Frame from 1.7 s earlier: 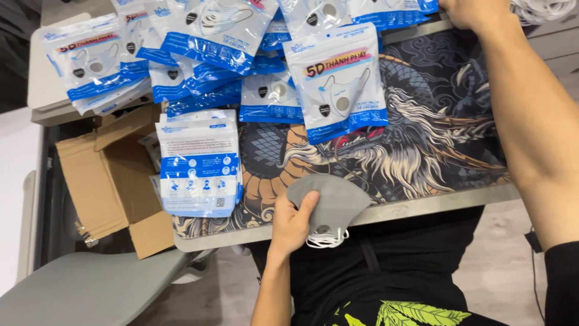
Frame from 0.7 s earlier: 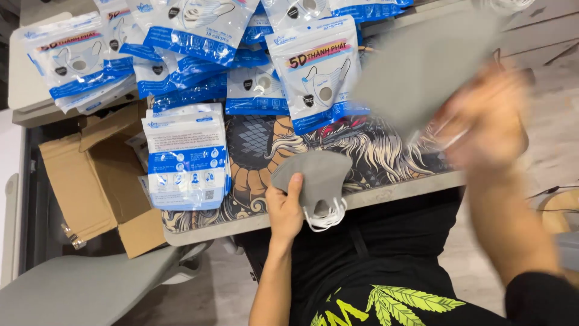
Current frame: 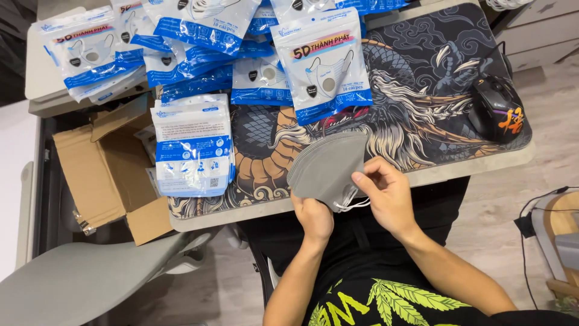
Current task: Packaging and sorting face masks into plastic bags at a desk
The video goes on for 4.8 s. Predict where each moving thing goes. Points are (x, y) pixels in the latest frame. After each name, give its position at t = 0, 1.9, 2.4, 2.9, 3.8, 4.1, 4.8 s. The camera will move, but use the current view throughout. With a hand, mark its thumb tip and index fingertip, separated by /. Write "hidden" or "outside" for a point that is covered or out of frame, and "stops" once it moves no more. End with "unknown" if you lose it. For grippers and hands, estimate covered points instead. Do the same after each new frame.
stack of gray face masks: (326, 170) (303, 174) (311, 179) (311, 177) (318, 173) stops
left hand: (312, 191)/(307, 168) (289, 170)/(290, 157) (299, 177)/(300, 164) (299, 173)/(300, 157) (305, 168)/(306, 160) (304, 170)/(305, 163) (306, 168)/(304, 153)

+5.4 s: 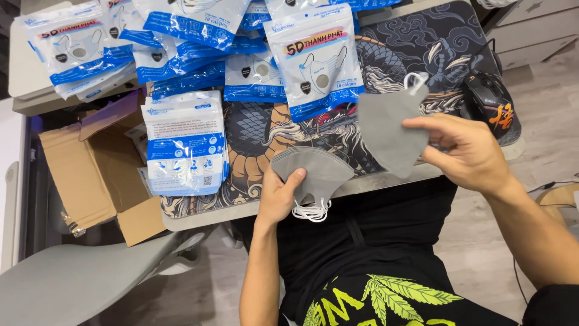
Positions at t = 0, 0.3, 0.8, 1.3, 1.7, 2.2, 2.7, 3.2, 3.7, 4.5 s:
stack of gray face masks: (313, 172) (315, 170) (327, 167) (313, 151) (325, 155) (331, 156) (330, 159) (335, 234) (337, 236) (355, 162)
single gray face mask: (393, 129) (400, 138) (342, 151) (336, 158) (332, 153) (335, 153) hidden hidden hidden hidden
left hand: (301, 169)/(299, 162) (303, 166)/(304, 159) (317, 171)/(324, 157) (303, 171)/(307, 150) (309, 169)/(317, 164) (318, 174)/(321, 169) (321, 162)/(325, 159) (337, 240)/(346, 196) (356, 228)/(367, 189) (304, 184)/(303, 157)
right hand: (425, 149)/(406, 125) (418, 144)/(423, 137) (365, 183)/(353, 157) (345, 185)/(335, 161) (335, 184)/(321, 168) (339, 185)/(326, 169) (323, 203)/(321, 172) (350, 238)/(343, 246) (343, 235)/(337, 237) (366, 162)/(357, 156)

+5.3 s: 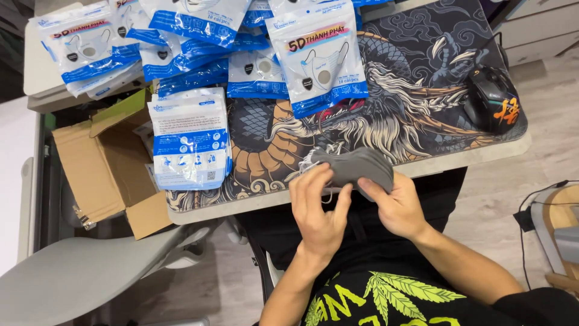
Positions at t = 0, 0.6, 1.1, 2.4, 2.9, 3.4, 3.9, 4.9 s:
stack of gray face masks: (353, 169) (356, 178) (359, 171) (350, 164) (360, 185) (347, 236) (351, 225) (381, 190)
blue and white plastic mask bag: (190, 143) (190, 143) (190, 143) (190, 143) (190, 143) (190, 143) (190, 143) (258, 164)
left hand: (348, 182)/(333, 171) (368, 201)/(361, 214) (356, 208)/(346, 204) (366, 178)/(350, 160) (355, 194)/(360, 183) (339, 235)/(344, 227) (296, 168)/(291, 146) (296, 193)/(296, 200)
right hand: (365, 177)/(354, 167) (373, 189)/(365, 199) (370, 180)/(362, 179) (363, 171)/(357, 148) (362, 207)/(352, 180) (395, 207)/(346, 171) (354, 235)/(340, 236) (378, 192)/(361, 184)

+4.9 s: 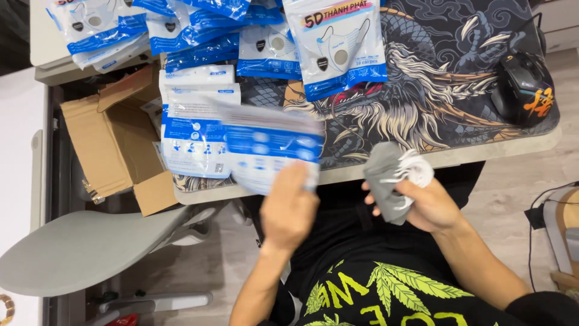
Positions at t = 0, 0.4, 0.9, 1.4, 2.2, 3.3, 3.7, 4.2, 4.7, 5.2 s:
stack of gray face masks: (394, 181) (410, 173) (393, 162) (385, 144) (374, 126) (380, 117) (365, 143) (393, 174) (369, 171) (364, 185)
blue and white plastic mask bag: (269, 148) (318, 153) (348, 179) (355, 187) (363, 187) (347, 181) (355, 186) (361, 207) (332, 199) (308, 196)
left hand: (306, 180)/(306, 187) (322, 140)/(324, 135) (327, 155)/(341, 137) (342, 153)/(343, 147) (333, 147)/(337, 139) (340, 161)/(343, 164) (344, 171)/(348, 170) (357, 183)/(367, 190) (341, 191)/(347, 194) (339, 190)/(345, 197)
right hand: (391, 183)/(374, 174) (407, 170)/(389, 166) (392, 167)/(387, 162) (383, 140)/(377, 136) (376, 124)/(369, 120) (379, 111)/(373, 104) (362, 146)/(356, 134) (383, 184)/(382, 175) (361, 173)/(355, 168) (353, 182)/(349, 182)

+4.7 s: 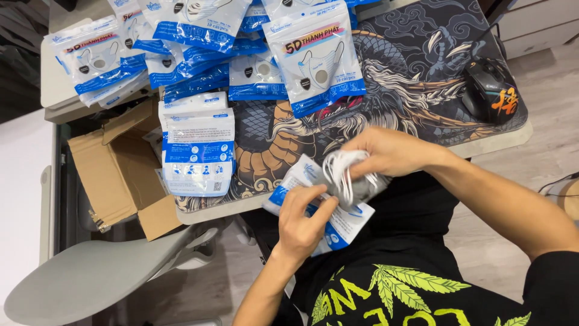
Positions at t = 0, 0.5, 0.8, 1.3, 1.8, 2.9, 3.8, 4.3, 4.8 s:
stack of gray face masks: (355, 178) (351, 192) (336, 181) (340, 182) (328, 168) hidden hidden hidden hidden
blue and white plastic mask bag: (318, 206) (295, 205) (302, 197) (309, 193) (327, 187) (347, 204) (364, 227) (334, 184) (348, 174)
left hand: (328, 199)/(334, 201) (325, 198)/(332, 204) (335, 199)/(340, 201) (327, 190)/(329, 192) (310, 181)/(315, 182) (350, 209)/(329, 186) (361, 220)/(344, 225) (313, 225)/(318, 222) (324, 228)/(292, 202)
right hand: (347, 181)/(342, 178) (340, 190)/(336, 190) (329, 182)/(331, 175) (355, 175)/(337, 164) (362, 202)/(347, 147) (363, 202)/(350, 199) (364, 216)/(373, 214) (389, 255)/(376, 174) (378, 191)/(369, 189)

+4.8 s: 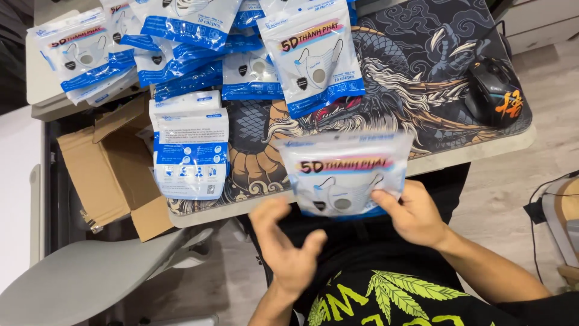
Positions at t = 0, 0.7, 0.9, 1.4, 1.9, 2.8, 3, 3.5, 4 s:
blue and white plastic mask bag: (346, 177) (335, 146) (342, 94) (298, 20) stops
blue and white plastic mask bag: (191, 155) (191, 155) (191, 155) (191, 155) (191, 155) (222, 176) (323, 167) (343, 184) (345, 182)
left hand: (320, 238)/(286, 208) (321, 192)/(311, 174) (296, 161)/(278, 144) (303, 163)/(289, 152) (281, 164)/(272, 157) (248, 211)/(237, 219) (364, 201)/(355, 201) (338, 163)/(340, 149) (344, 168)/(344, 155)
right hand: (376, 194)/(367, 193) (347, 186)/(346, 191) (351, 129)/(352, 123) (321, 60)/(313, 66) (369, 142)/(362, 135) (370, 143)/(363, 138) (385, 144)/(363, 121) (360, 152)/(358, 147) (353, 159)/(356, 172)

